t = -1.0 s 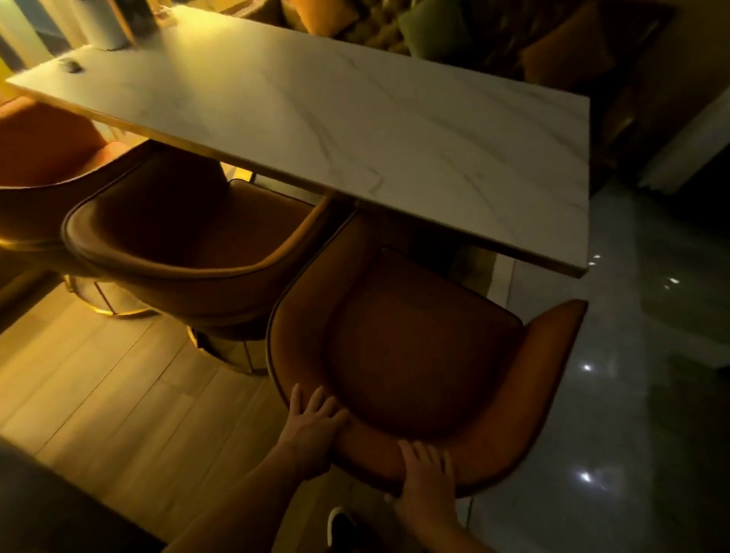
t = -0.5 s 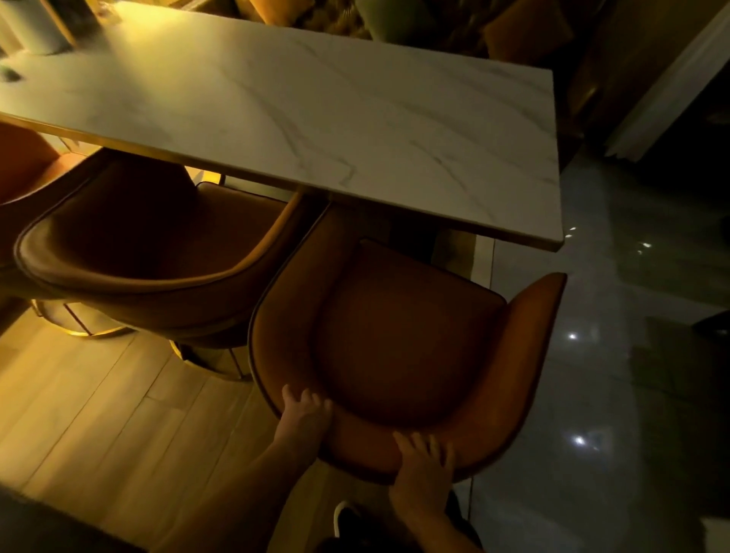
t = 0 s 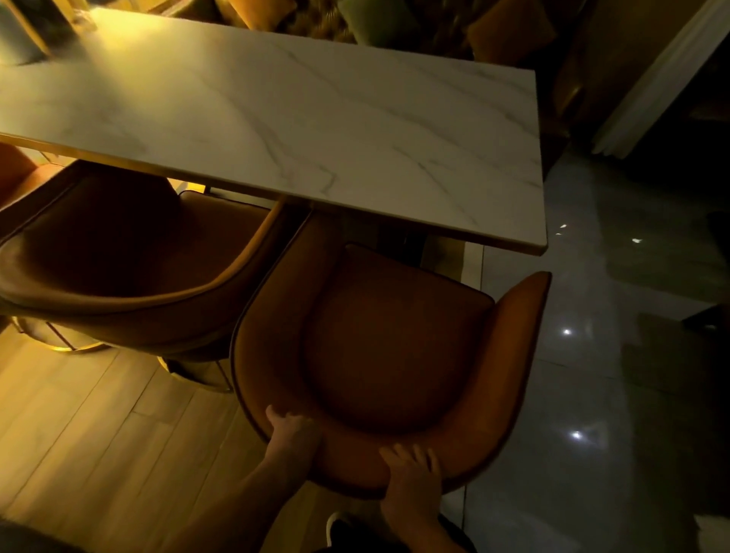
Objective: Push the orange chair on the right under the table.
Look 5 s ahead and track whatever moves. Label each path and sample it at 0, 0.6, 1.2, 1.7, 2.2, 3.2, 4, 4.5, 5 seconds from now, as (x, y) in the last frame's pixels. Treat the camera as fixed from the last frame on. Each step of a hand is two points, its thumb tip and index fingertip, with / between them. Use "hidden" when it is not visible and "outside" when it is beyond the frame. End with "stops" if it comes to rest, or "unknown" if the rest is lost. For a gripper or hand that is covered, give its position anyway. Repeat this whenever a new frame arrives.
orange leather chair: (386, 348) (403, 329) (411, 318) (405, 322) (401, 324) (399, 314) (401, 313) stops
left hand: (307, 442)/(312, 424) (356, 424)/(353, 411) (350, 416)/(354, 379) (361, 422)/(367, 404) (357, 453)/(355, 428) (353, 423)/(363, 393) (353, 415)/(359, 395) (351, 416)/(356, 395) (356, 404)/(360, 374)
right hand: (383, 482)/(380, 438) (428, 439)/(417, 402) (437, 418)/(422, 385) (435, 431)/(422, 397) (454, 420)/(426, 402) (431, 434)/(414, 388) (426, 444)/(413, 389) (438, 445)/(413, 395) (435, 442)/(409, 392)

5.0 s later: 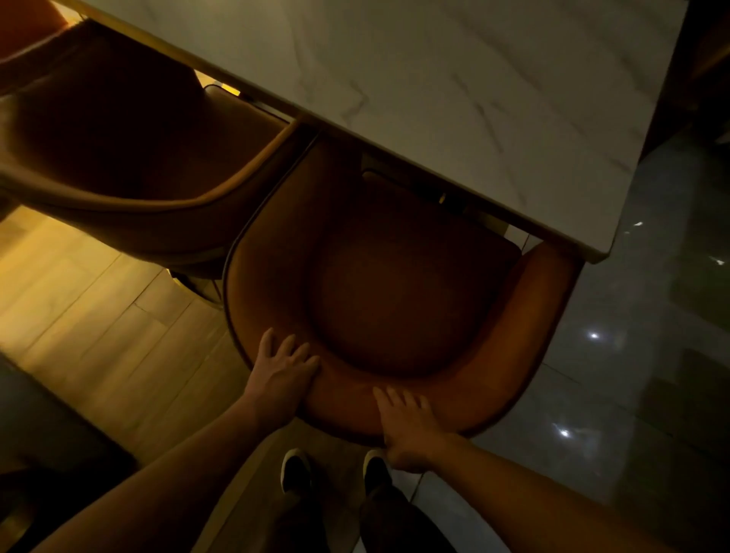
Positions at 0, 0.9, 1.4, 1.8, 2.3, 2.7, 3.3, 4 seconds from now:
left hand: (308, 382)/(323, 349) (294, 409)/(318, 375) (339, 437)/(353, 372) (468, 449)/(435, 392) (459, 442)/(443, 407) (461, 423)/(442, 384) (460, 416)/(444, 386) (486, 452)/(446, 416)
right hand: (385, 446)/(375, 383) (379, 451)/(374, 383) (476, 442)/(447, 385) (554, 363)/(514, 333) (543, 343)/(503, 315) (557, 350)/(511, 325) (554, 344)/(514, 329) (535, 375)/(497, 342)

